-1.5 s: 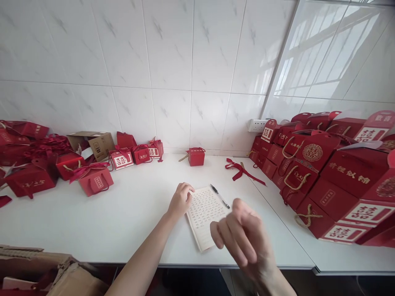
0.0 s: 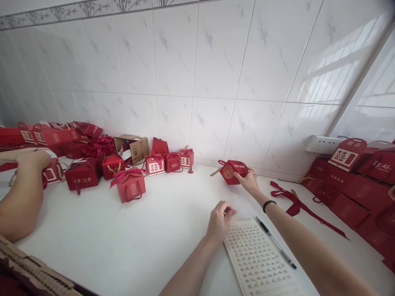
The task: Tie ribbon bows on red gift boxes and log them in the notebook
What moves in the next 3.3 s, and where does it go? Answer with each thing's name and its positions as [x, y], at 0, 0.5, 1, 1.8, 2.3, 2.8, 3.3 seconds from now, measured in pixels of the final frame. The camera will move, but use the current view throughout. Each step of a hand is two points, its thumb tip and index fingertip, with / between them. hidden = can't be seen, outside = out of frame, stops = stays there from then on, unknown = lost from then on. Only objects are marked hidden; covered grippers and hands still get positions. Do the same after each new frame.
small red gift box with ribbon bow: [233, 172] [283, 198] [281, 201] [261, 219] [255, 218] [271, 245] [267, 239]
left hand: [235, 208]/[232, 213] [235, 214]/[226, 218] [241, 206]/[240, 209] [251, 226]/[243, 193] [248, 214]/[235, 192] [248, 212]/[250, 214] [246, 217]/[249, 221]
right hand: [234, 172]/[245, 167] [298, 207]/[307, 203] [302, 210]/[298, 206] [282, 227]/[270, 204] [277, 217]/[266, 213] [299, 231]/[302, 240] [265, 250]/[259, 245]

